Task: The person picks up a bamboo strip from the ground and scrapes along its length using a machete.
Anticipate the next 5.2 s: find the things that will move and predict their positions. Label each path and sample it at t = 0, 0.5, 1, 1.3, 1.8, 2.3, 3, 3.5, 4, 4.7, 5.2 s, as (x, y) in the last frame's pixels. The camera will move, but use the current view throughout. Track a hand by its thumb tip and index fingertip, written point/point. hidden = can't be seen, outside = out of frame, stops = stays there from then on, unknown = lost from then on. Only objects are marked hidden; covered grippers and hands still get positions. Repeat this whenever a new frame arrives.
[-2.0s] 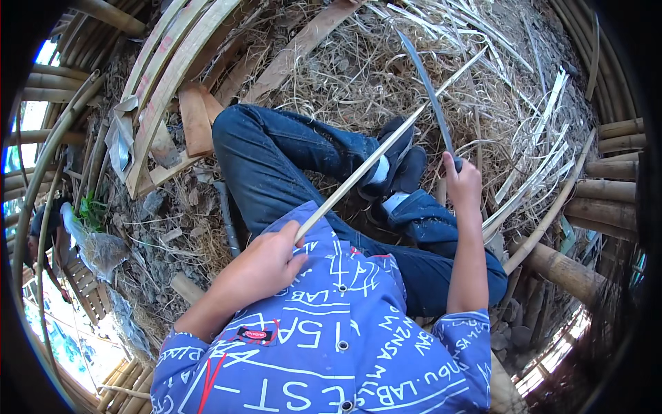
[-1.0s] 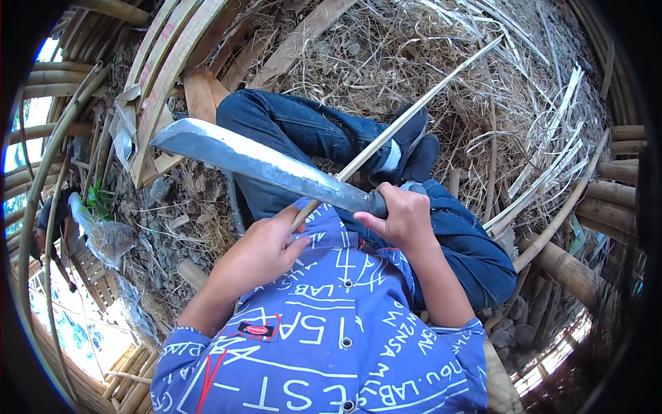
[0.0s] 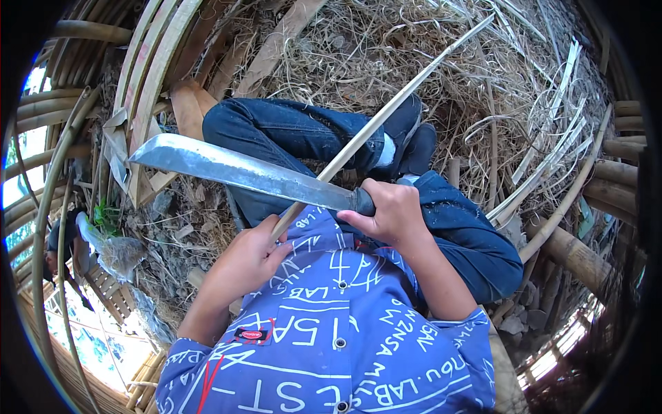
long pale bamboo strip: (374, 123) (372, 125) (376, 118) (377, 112) (368, 120) (361, 113) (367, 119) (375, 119) (360, 121) (362, 112) (370, 111)
steel machete with dark handle: (264, 178) (284, 164) (402, 91) (272, 155) (285, 160) (337, 100) (265, 160) (422, 78) (295, 134) (442, 80) (424, 91)
left hand: (289, 246)/(280, 235) (285, 245)/(276, 236) (297, 251)/(283, 238) (293, 247)/(280, 233) (290, 247)/(280, 233) (275, 249)/(265, 233) (285, 246)/(274, 232) (289, 246)/(279, 233) (282, 240)/(273, 231) (265, 243)/(254, 231) (274, 244)/(257, 233)
right hand: (335, 213)/(372, 198) (359, 199)/(392, 184) (415, 156)/(429, 169) (336, 206)/(371, 197) (352, 191)/(390, 182) (404, 156)/(426, 161) (335, 198)/(369, 192) (445, 132)/(455, 149) (355, 178)/(387, 174) (448, 138)/(457, 151) (422, 149)/(422, 166)

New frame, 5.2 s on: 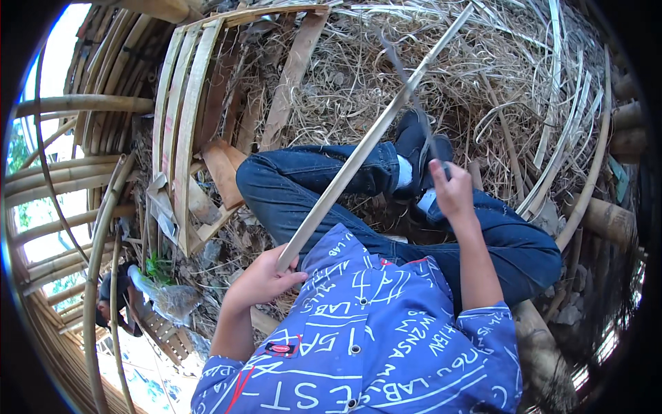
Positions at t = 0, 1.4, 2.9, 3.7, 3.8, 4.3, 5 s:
long pale bamboo strip: (370, 140) (376, 132) (383, 131) (385, 127) (377, 124) stops
steel machete with dark handle: (416, 106) (316, 175) (334, 153) (365, 140) (356, 135) (311, 156) (440, 94)
left hand: (308, 274)/(292, 266) (314, 271)/(301, 260) (325, 268)/(315, 254) (323, 267)/(312, 250) (316, 262)/(304, 247) (322, 262)/(309, 246) (302, 264)/(290, 251)
right hand: (427, 161)/(435, 177) (381, 195)/(411, 183) (397, 175)/(426, 166) (418, 170)/(444, 163) (412, 170)/(441, 164) (368, 175)/(400, 164) (466, 129)/(483, 140)

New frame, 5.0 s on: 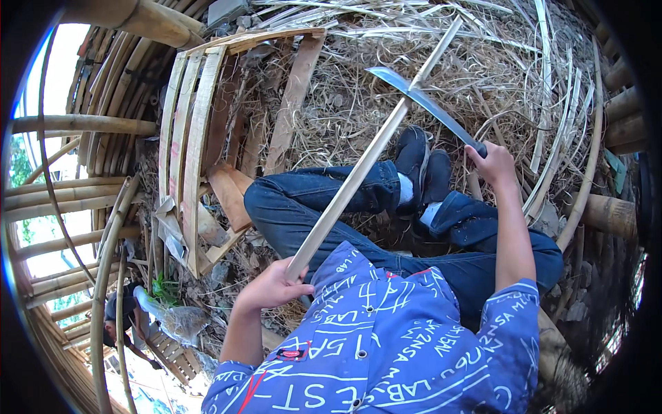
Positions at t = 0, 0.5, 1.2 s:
steel machete with dark handle: (434, 110) (427, 158) (388, 114)
right hand: (461, 142)/(478, 151) (422, 173)/(428, 194) (427, 148)/(449, 154)

